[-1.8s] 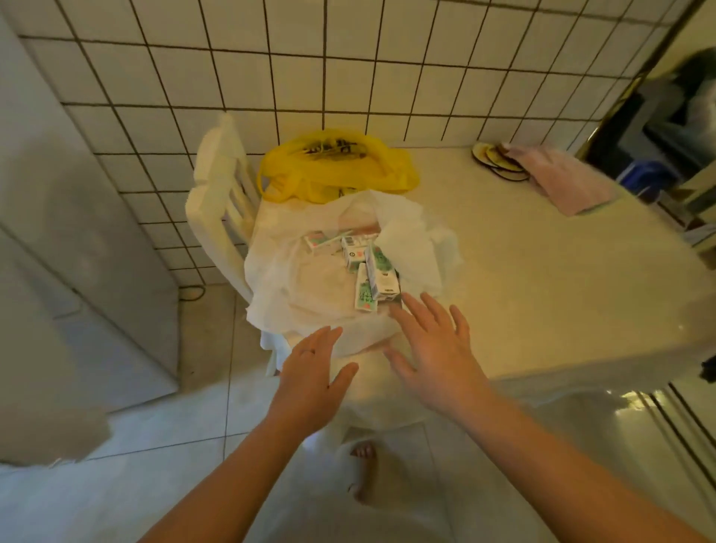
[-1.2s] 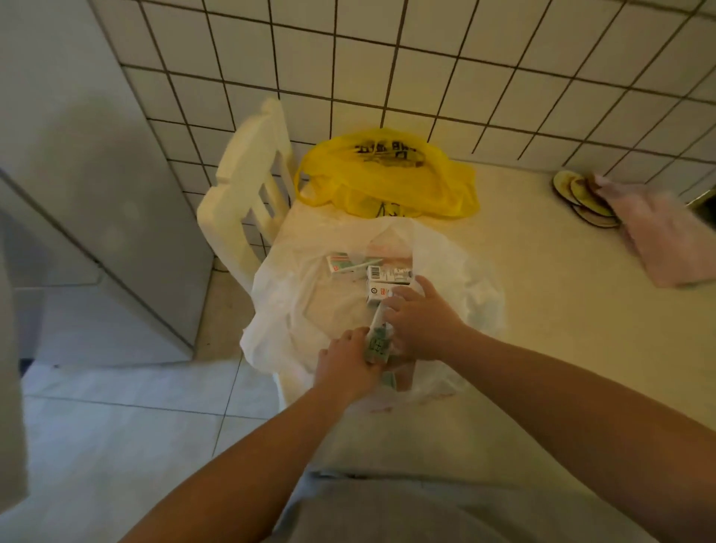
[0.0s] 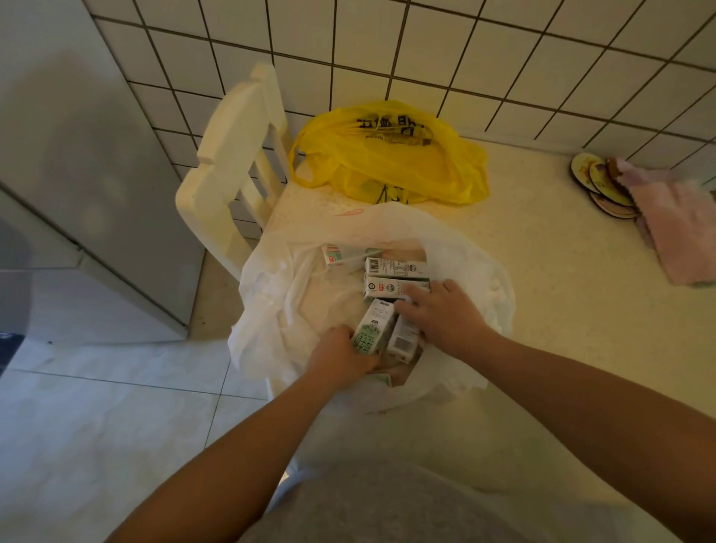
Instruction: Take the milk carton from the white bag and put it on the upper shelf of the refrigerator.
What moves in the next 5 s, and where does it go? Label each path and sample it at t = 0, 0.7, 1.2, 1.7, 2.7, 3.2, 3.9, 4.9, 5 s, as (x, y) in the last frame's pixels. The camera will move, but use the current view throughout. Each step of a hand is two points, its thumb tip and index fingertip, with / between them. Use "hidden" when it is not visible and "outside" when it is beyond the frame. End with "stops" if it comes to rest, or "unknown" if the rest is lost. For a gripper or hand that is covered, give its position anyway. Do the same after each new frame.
green and white milk carton: (373, 327) (318, 412) outside outside hidden hidden hidden hidden hidden
green and white milk carton: (405, 336) (423, 410) outside outside outside hidden hidden hidden hidden
left hand: (379, 356)/(358, 343) (316, 384)/(312, 367) outside outside unknown
right hand: (426, 328)/(409, 308) (415, 406)/(430, 399) outside outside unknown

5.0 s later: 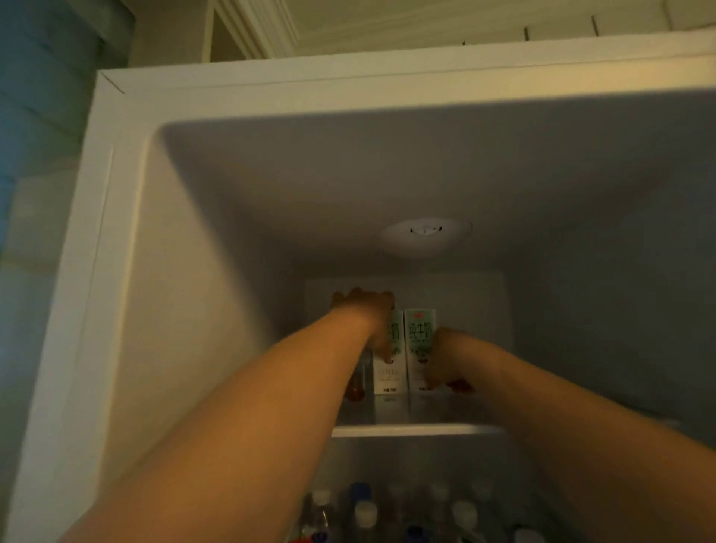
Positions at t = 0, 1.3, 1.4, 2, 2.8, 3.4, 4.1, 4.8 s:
green and white milk carton: (390, 353) hidden hidden (430, 418) hidden hidden hidden hidden
green and white milk carton: (421, 350) (414, 334) (414, 334) (414, 334) hidden hidden hidden hidden
left hand: (392, 360)/(388, 310) (417, 333)/(401, 291) (420, 346)/(400, 304) outside unknown
right hand: (425, 379)/(431, 353) (449, 347)/(472, 306) (460, 362)/(484, 319) outside unknown

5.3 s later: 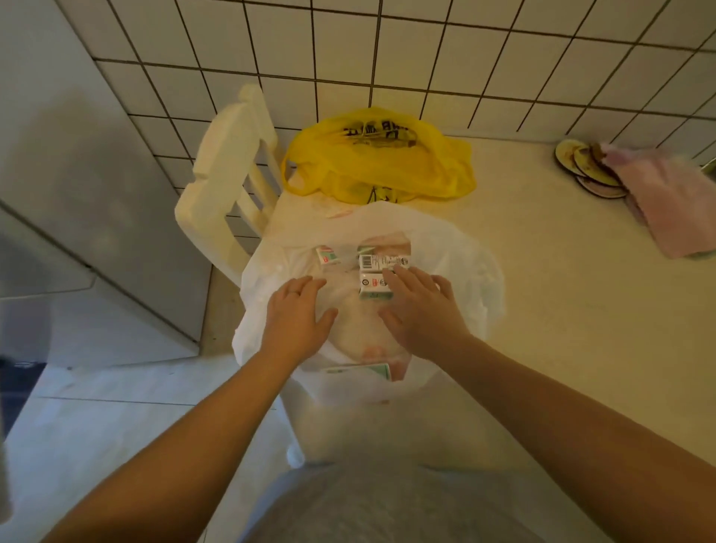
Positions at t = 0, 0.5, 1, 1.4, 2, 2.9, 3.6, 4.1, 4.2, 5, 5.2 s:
green and white milk carton: (337, 255) (341, 254) (336, 258) (306, 256) (288, 410) outside outside hidden hidden hidden hidden
green and white milk carton: (378, 284) (377, 283) (371, 284) (372, 262) (394, 438) outside outside outside hidden hidden hidden
left hand: (334, 312)/(320, 285) (337, 266)/(325, 250) (341, 269)/(321, 255) (321, 260)/(300, 245) (287, 353)/(305, 362) outside outside unknown
right hand: (381, 309)/(386, 270) (381, 294)/(372, 268) (388, 290)/(379, 276) (370, 277)/(379, 254) (403, 384)/(387, 392) outside outside outside unknown

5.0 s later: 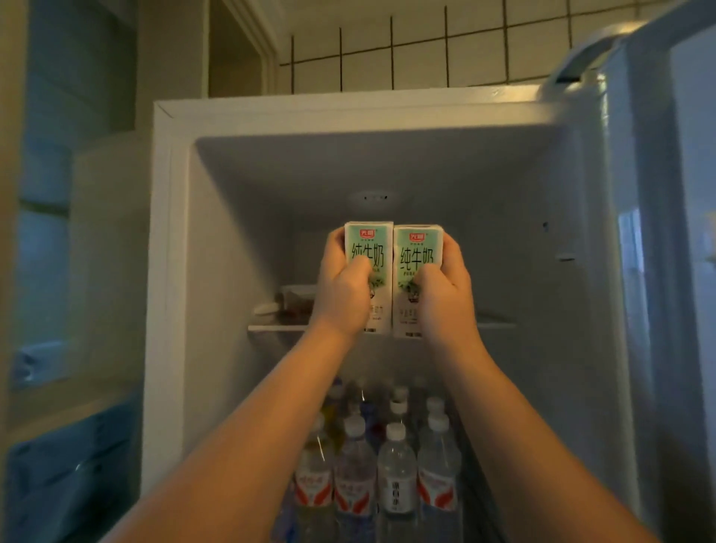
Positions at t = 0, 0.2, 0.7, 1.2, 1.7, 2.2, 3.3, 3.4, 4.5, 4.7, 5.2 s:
green and white milk carton: (370, 277) (386, 274) (407, 283) (404, 285) (402, 285) (401, 285) (394, 291) (394, 291) hidden hidden hidden
green and white milk carton: (416, 281) (424, 275) (437, 281) (429, 284) (422, 284) (422, 284) (420, 291) (420, 291) hidden hidden hidden
left hand: (365, 262)/(369, 236) (386, 260)/(389, 234) (406, 280)/(416, 266) (404, 282)/(408, 267) (403, 275)/(398, 265) (400, 274)/(402, 257) (359, 373)/(343, 333) (353, 396)/(334, 347) unknown
right hand: (421, 274)/(414, 234) (429, 263)/(425, 233) (437, 293)/(425, 278) (430, 301)/(428, 287) (424, 296)/(431, 287) (428, 294)/(436, 292) (414, 365)/(432, 336) (409, 390)/(428, 353) unknown

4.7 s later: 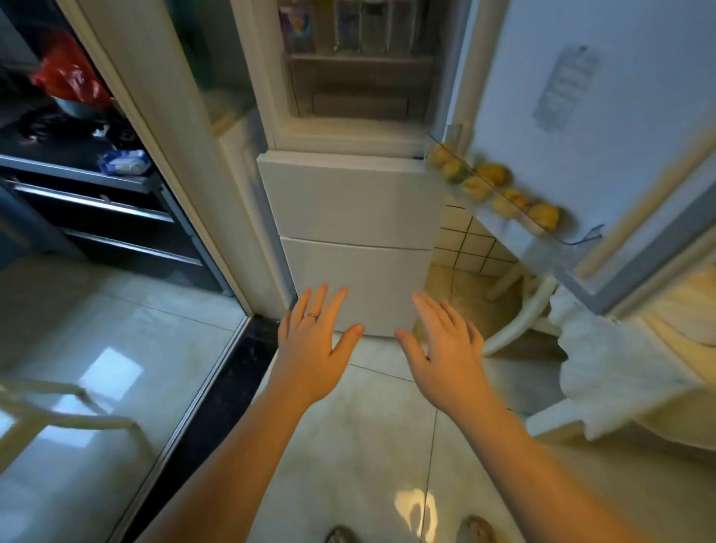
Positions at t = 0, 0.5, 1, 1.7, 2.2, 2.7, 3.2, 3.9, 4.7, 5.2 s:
green and white milk carton: hidden hidden hidden hidden (622, 352) (622, 352) (622, 352) (657, 356) (677, 341) (705, 360)
left hand: (360, 320)/(343, 284) (601, 442)/(553, 393) outside outside outside outside outside outside outside outside
right hand: (400, 327)/(414, 290) (658, 448)/(645, 403) outside outside outside outside outside outside outside outside

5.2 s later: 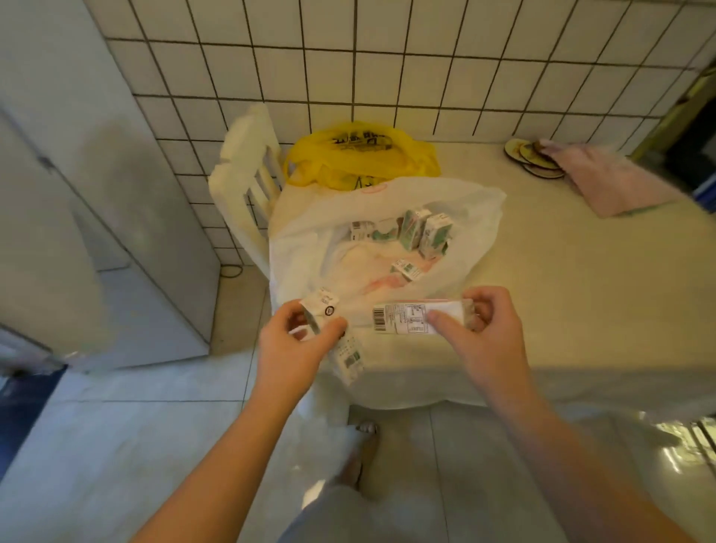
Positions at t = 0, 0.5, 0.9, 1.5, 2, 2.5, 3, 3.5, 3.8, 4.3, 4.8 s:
green and white milk carton: (335, 337) (205, 453) (60, 501) outside outside outside outside outside outside outside outside
green and white milk carton: (421, 317) (263, 463) outside outside outside outside outside outside outside outside outside
left hand: (340, 322)/(321, 305) (137, 463)/(169, 463) outside outside outside outside outside outside outside outside outside
right hand: (429, 314)/(460, 296) (298, 411)/(274, 448) (4, 516)/outside outside outside outside outside outside outside outside outside

